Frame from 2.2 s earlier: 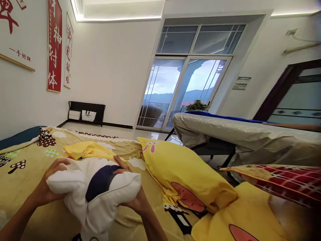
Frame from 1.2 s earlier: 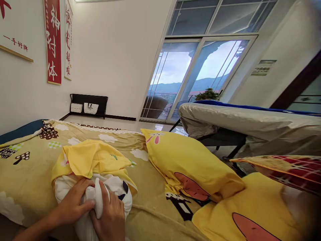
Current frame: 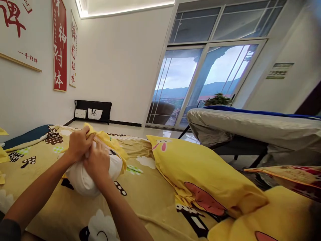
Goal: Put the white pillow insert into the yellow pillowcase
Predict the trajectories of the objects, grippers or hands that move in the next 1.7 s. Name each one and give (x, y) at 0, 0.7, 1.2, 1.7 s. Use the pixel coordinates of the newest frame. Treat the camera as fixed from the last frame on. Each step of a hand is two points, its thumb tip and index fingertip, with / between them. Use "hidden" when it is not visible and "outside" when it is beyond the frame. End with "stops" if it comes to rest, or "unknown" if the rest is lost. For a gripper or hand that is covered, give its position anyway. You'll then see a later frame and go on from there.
white pillow insert: (91, 174) (91, 167) (94, 143) (90, 160)
yellow pillowcase with rabbit print: (106, 144) (96, 144) (103, 123) (103, 147)
left hand: (90, 134)/(87, 138) (82, 146)/(77, 137) (65, 116)/(62, 104) (75, 134)/(78, 130)
right hand: (88, 153)/(90, 146) (101, 160)/(101, 149) (123, 127)/(113, 123) (109, 151)/(104, 146)

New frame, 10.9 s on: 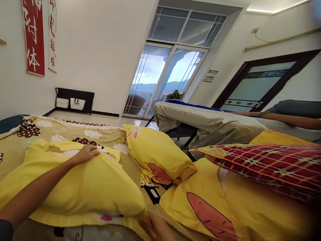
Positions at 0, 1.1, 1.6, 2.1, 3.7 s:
yellow pillowcase with rabbit print: (80, 184) (85, 180) (87, 184) (84, 185) (73, 182)
right hand: (142, 217)/(143, 218) (143, 189)/(141, 191) (153, 204)/(156, 213) (148, 204)/(143, 217) (162, 206)/(153, 203)

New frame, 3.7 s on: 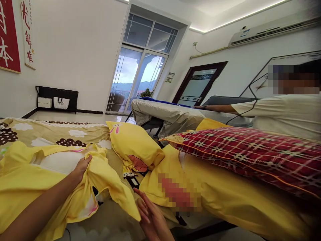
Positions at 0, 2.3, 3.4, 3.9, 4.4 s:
white pillow insert: (63, 162) (64, 165) (68, 167) (66, 163) (64, 167)
yellow pillowcase with rabbit print: (58, 187) (65, 195) (57, 185) (62, 179) (64, 180)
left hand: (93, 156)/(97, 158) (95, 164)/(93, 168) (97, 186)/(91, 191) (89, 155)/(91, 150) (85, 150)/(86, 154)
right hand: (140, 193)/(133, 191) (128, 205)/(128, 207) unknown

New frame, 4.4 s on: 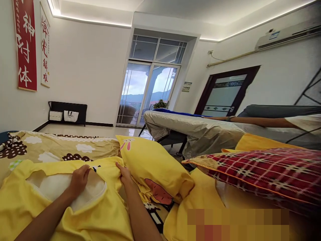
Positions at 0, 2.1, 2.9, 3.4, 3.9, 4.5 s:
white pillow insert: (66, 187) (79, 197) (82, 197) (78, 206) (66, 194) hidden
yellow pillowcase with rabbit print: (65, 204) (81, 190) (86, 188) (87, 187) (39, 214) (36, 207)
left hand: (90, 170)/(90, 174) (32, 174)/(26, 175) outside outside (17, 154)/(16, 140) (19, 158)/(16, 168)
right hand: (115, 162)/(116, 164) (125, 144)/(129, 148) unknown

